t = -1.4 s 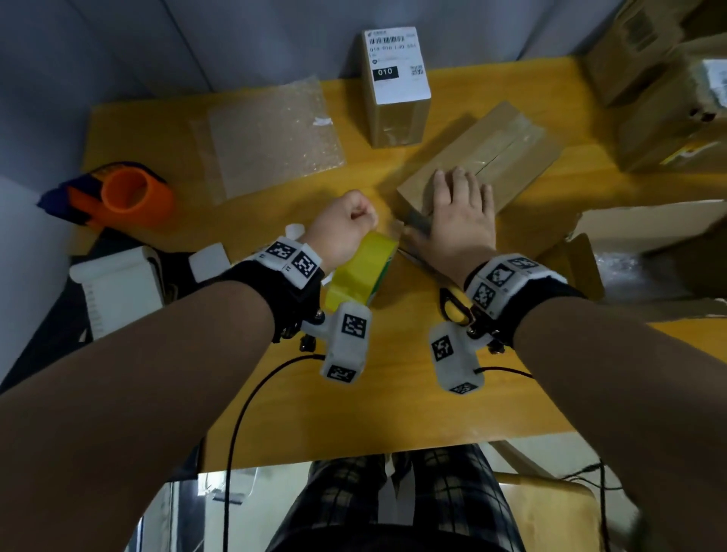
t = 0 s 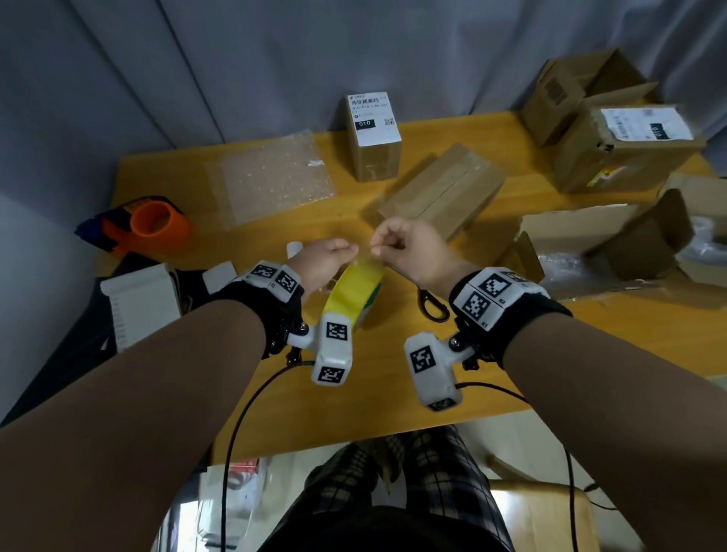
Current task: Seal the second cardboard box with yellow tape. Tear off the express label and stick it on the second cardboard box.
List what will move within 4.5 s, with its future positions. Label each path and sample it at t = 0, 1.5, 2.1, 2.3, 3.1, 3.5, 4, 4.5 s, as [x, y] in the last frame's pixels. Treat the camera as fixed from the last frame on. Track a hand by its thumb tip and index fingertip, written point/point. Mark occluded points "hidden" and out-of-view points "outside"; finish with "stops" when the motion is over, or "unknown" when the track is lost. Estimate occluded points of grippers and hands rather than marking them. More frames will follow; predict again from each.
yellow tape roll: [354, 291] hidden [349, 323] stops
long taped cardboard box: [443, 193] [450, 184] [443, 180] [427, 183] [417, 187] [421, 185] [444, 169] [444, 169]
white express label: hidden hidden hidden hidden hidden hidden [411, 125] [473, 111]
curled strip of printed labels: hidden [304, 244] [304, 244] [304, 244] [318, 257] [355, 219] [408, 181] [398, 194]
left hand: [359, 246]/[359, 262] [417, 242]/[405, 207] [415, 252]/[390, 184] [397, 252]/[380, 182] [328, 245]/[300, 237] [347, 188]/[335, 211] [396, 117]/[395, 128] [399, 142]/[387, 153]
right hand: [374, 250]/[372, 245] [422, 240]/[417, 210] [429, 220]/[422, 197] [432, 206]/[433, 180] [403, 212]/[403, 179] [388, 201]/[386, 189] [397, 130]/[408, 125] [464, 85]/[477, 85]

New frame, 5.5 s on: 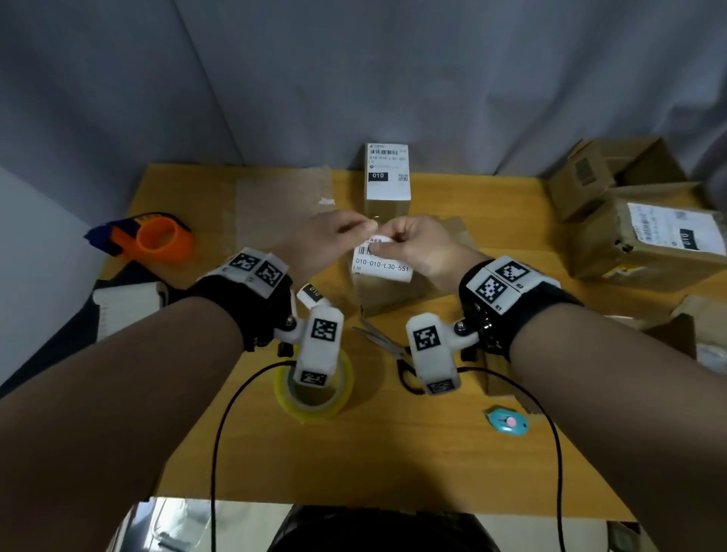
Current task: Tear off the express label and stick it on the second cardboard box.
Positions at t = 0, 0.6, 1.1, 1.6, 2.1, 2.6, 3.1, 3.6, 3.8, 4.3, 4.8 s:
white express label: [382, 259] [407, 212] [388, 174] [387, 175] [389, 179] [390, 180] [388, 181] [390, 181] [395, 185] [400, 193] [397, 167]
left hand: [376, 224]/[375, 227] [385, 203]/[389, 205] [384, 169]/[398, 177] [380, 167]/[393, 173] [380, 170]/[391, 178] [385, 176]/[395, 182] [379, 179]/[392, 184] [384, 178]/[395, 185] [388, 171]/[397, 183] [387, 192]/[390, 201] [406, 195]/[403, 202]
right hand: [367, 250]/[372, 245] [413, 184]/[417, 179] [394, 173]/[388, 162] [396, 172]/[387, 165] [389, 177]/[385, 169] [396, 176]/[384, 172] [396, 178]/[384, 174] [395, 177]/[386, 176] [400, 176]/[388, 180] [425, 180]/[410, 175] [393, 177]/[406, 168]

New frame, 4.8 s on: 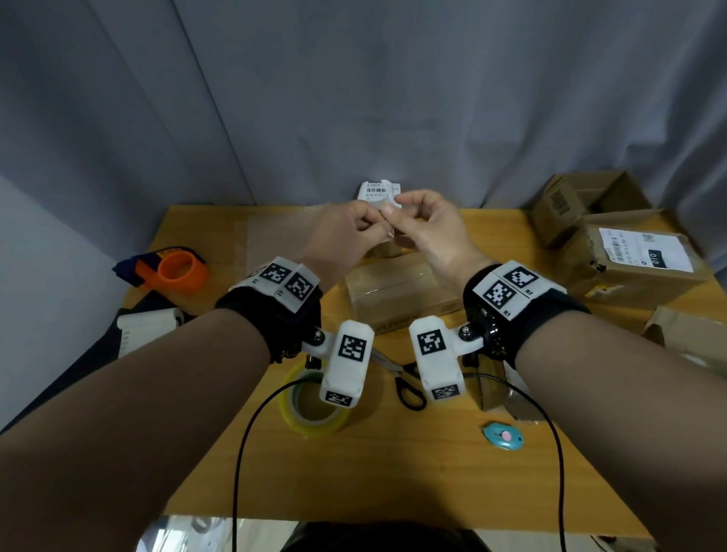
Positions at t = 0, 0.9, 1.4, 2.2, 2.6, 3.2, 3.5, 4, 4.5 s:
white express label: [384, 200] [380, 230] [391, 222] [422, 242] [387, 272] [390, 295] [436, 283] [427, 250] [411, 267]
white label backing paper: [375, 236] [370, 243] [363, 215] [264, 239] [287, 289] hidden hidden hidden hidden
left hand: [392, 223]/[389, 228] [378, 209]/[377, 213] [358, 207]/[348, 196] [272, 231]/[284, 255] [314, 310]/[308, 322] [367, 304]/[389, 273] [404, 288]/[401, 284] [395, 244]/[389, 247] [391, 262]/[385, 265]
right hand: [381, 208]/[393, 201] [402, 218]/[379, 203] [408, 216]/[415, 195] [445, 238]/[434, 232] [401, 266]/[393, 263] [389, 280]/[385, 281] [427, 260]/[425, 268] [443, 243]/[446, 235] [429, 257]/[425, 234]

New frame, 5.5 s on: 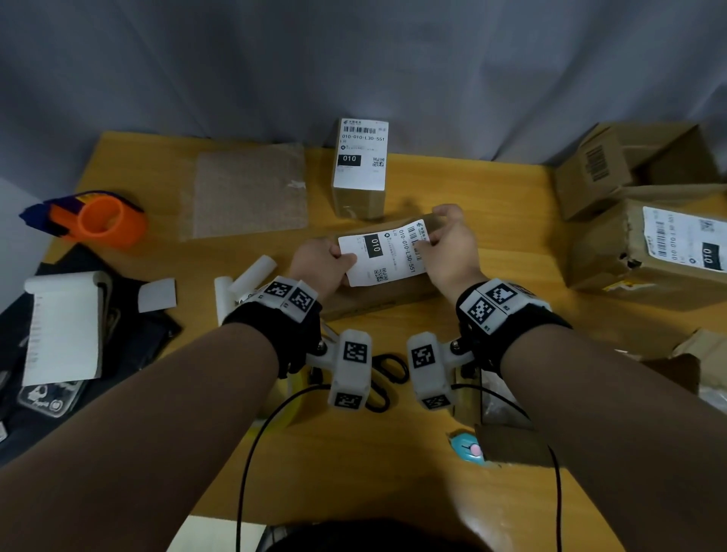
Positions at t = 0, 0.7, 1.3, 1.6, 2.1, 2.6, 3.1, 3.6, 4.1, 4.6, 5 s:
long taped cardboard box: [384, 267] [384, 267] [393, 263] [391, 263] [390, 262] [382, 262] [382, 261] [413, 251] [420, 192] stops
white express label: [385, 254] [385, 256] [387, 256] [388, 257] [391, 254] [381, 258] [383, 256] [418, 240] [421, 178] stops
left hand: [354, 253]/[345, 262] [354, 254]/[348, 261] [353, 257]/[350, 270] [340, 263]/[312, 241] [328, 243]/[320, 215] [360, 281]/[348, 239] [349, 304]/[345, 253] [364, 298]/[386, 254] [409, 238]/[398, 211] [402, 272]/[400, 255] [402, 340]/[407, 317]
right hand: [426, 240]/[435, 209] [421, 243]/[434, 206] [349, 322]/[379, 236] [350, 311]/[366, 238] [342, 278]/[350, 231] [391, 271]/[409, 233] [394, 280]/[408, 241] [464, 245]/[471, 227] [452, 229]/[446, 225] [463, 252]/[461, 265] [449, 326]/[443, 342]

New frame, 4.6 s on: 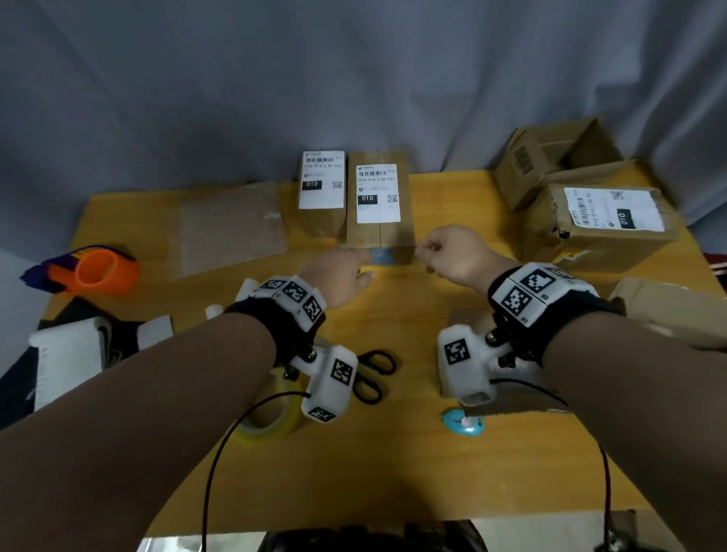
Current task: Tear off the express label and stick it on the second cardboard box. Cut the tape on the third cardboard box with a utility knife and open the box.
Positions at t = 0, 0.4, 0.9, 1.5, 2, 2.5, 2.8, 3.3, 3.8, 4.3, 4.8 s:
small turquoise utility knife: [462, 422] [458, 420] [453, 418] [365, 341] [576, 165] [657, 202] [618, 216] [487, 256] [369, 235] [323, 255] [294, 270]
worn labelled cardboard box with yellow sticker: [598, 225] [598, 225] [598, 225] [598, 225] [598, 225] [583, 228] [546, 244] [434, 288] [351, 285] [347, 288] [349, 292]
left hand: [372, 271]/[369, 259] [378, 326]/[381, 308] [367, 387]/[367, 379] [339, 316]/[340, 317] [469, 214]/[462, 201] [588, 208]/[529, 201] [546, 216]/[528, 238] [396, 277]/[396, 281] [302, 292]/[266, 251] [299, 295]/[295, 242] [300, 300]/[295, 252]
right hand: [419, 246]/[421, 258] [414, 305]/[413, 321] [455, 419]/[481, 401] [368, 346]/[364, 340] [566, 176]/[561, 173] [651, 194]/[646, 198] [609, 208]/[606, 211] [473, 260]/[487, 260] [359, 240]/[374, 236] [325, 257]/[312, 253] [295, 270]/[294, 260]

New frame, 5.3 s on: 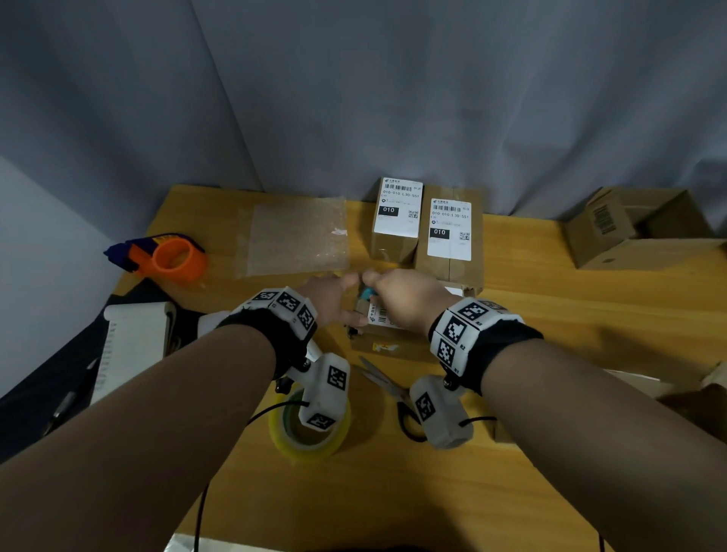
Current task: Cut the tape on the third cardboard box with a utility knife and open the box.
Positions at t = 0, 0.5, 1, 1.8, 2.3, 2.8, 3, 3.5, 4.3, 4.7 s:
small turquoise utility knife: [368, 294] [387, 296] [415, 300] [464, 310] [487, 310] [510, 306] [501, 306] [494, 318] [507, 334] [514, 291]
worn labelled cardboard box with yellow sticker: [403, 322] [402, 317] [406, 315] [417, 318] [420, 318] [420, 317] [420, 317] [420, 316] [432, 320] [423, 311]
left hand: [366, 323]/[363, 278] [365, 325]/[368, 268] [366, 321]/[368, 265] [400, 350]/[408, 271] [399, 351]/[408, 272] [398, 350]/[408, 271] [398, 352]/[409, 271] [400, 351]/[409, 271] [430, 354]/[439, 272] [447, 320]/[408, 256]
right hand: [385, 297]/[366, 278] [399, 295]/[382, 279] [431, 298]/[416, 290] [479, 309]/[457, 298] [502, 310]/[487, 305] [517, 311]/[519, 310] [498, 304]/[493, 298] [491, 315]/[485, 310] [504, 335]/[495, 329] [511, 290]/[505, 276]

